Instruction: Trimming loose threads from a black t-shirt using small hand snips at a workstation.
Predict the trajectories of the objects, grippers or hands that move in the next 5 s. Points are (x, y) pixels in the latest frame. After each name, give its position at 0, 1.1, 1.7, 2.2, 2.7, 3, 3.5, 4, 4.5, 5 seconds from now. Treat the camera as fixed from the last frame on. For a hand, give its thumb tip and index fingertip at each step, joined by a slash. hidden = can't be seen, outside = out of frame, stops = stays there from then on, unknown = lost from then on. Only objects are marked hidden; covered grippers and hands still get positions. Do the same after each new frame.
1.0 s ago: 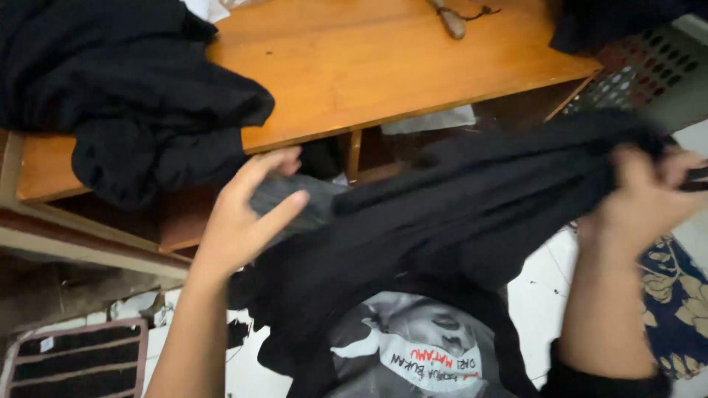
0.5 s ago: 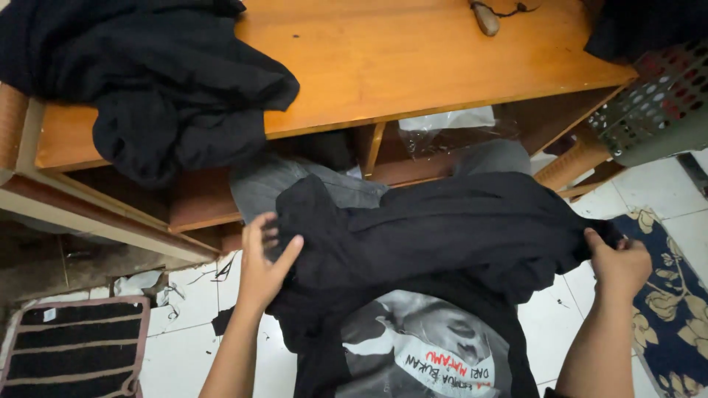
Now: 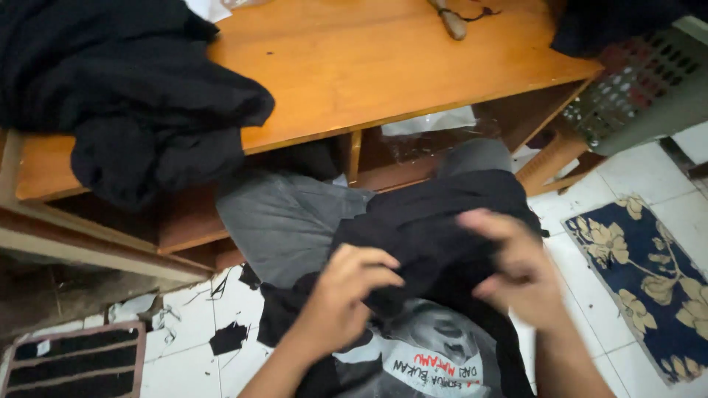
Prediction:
black t-shirt: (431, 234) (436, 260) (394, 244) (380, 245) (425, 267) (424, 271) (426, 219) (392, 221) (417, 235) (443, 223)
small thread snips: hidden (512, 230) (472, 220) (485, 274) (483, 368) (486, 371) (515, 147) (503, 182) (491, 217) (440, 222)
left hand: (349, 298)/(391, 279) (382, 373)/(382, 380) (311, 246)/(326, 238) (252, 252)/(256, 201) (339, 235)/(344, 270) (353, 236)/(351, 223) (371, 250)/(347, 207) (363, 239)/(350, 222) (372, 244)/(377, 245) (417, 262)/(433, 251)
right hand: (478, 276)/(511, 272) (484, 218)/(514, 233) (428, 225)/(468, 232) (433, 256)/(476, 275) (424, 350)/(473, 360) (423, 357)/(474, 364) (491, 122)/(511, 164) (393, 286)/(445, 288) (437, 209)/(474, 242) (407, 232)/(438, 240)

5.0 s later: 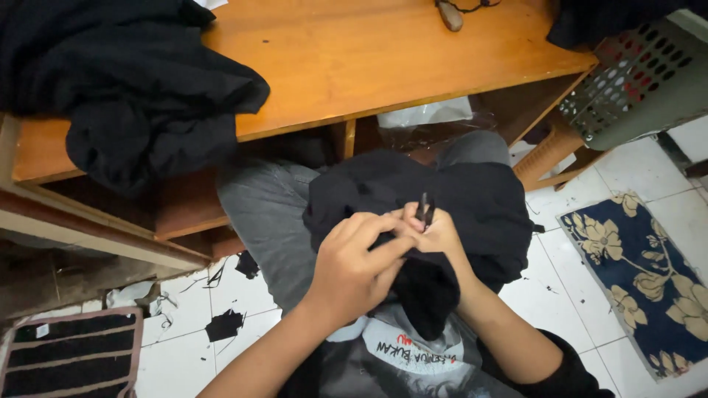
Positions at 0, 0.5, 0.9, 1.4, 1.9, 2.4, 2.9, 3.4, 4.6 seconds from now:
black t-shirt: (426, 210) (409, 212) (399, 232) (403, 230) (408, 219) (399, 217) (402, 208) (403, 210) (437, 132)
small thread snips: (425, 210) (449, 263) (505, 205) (548, 203) (568, 199) (502, 223) (509, 218) (505, 225) hidden
left hand: (398, 246)/(413, 236) (353, 227)/(364, 212) (334, 239)/(343, 256) (346, 292)/(346, 262) (328, 245)/(342, 235) (307, 237)/(330, 226) (299, 230)/(307, 198) (360, 266)/(320, 194) (219, 48)/outside
right hand: (392, 219)/(423, 228) (407, 251)/(451, 275) (447, 223)/(494, 233) (485, 202)/(529, 223) (508, 192)/(541, 221) (501, 185)/(525, 208) (495, 198)/(527, 218) (478, 213)/(508, 234) (681, 125)/(703, 94)

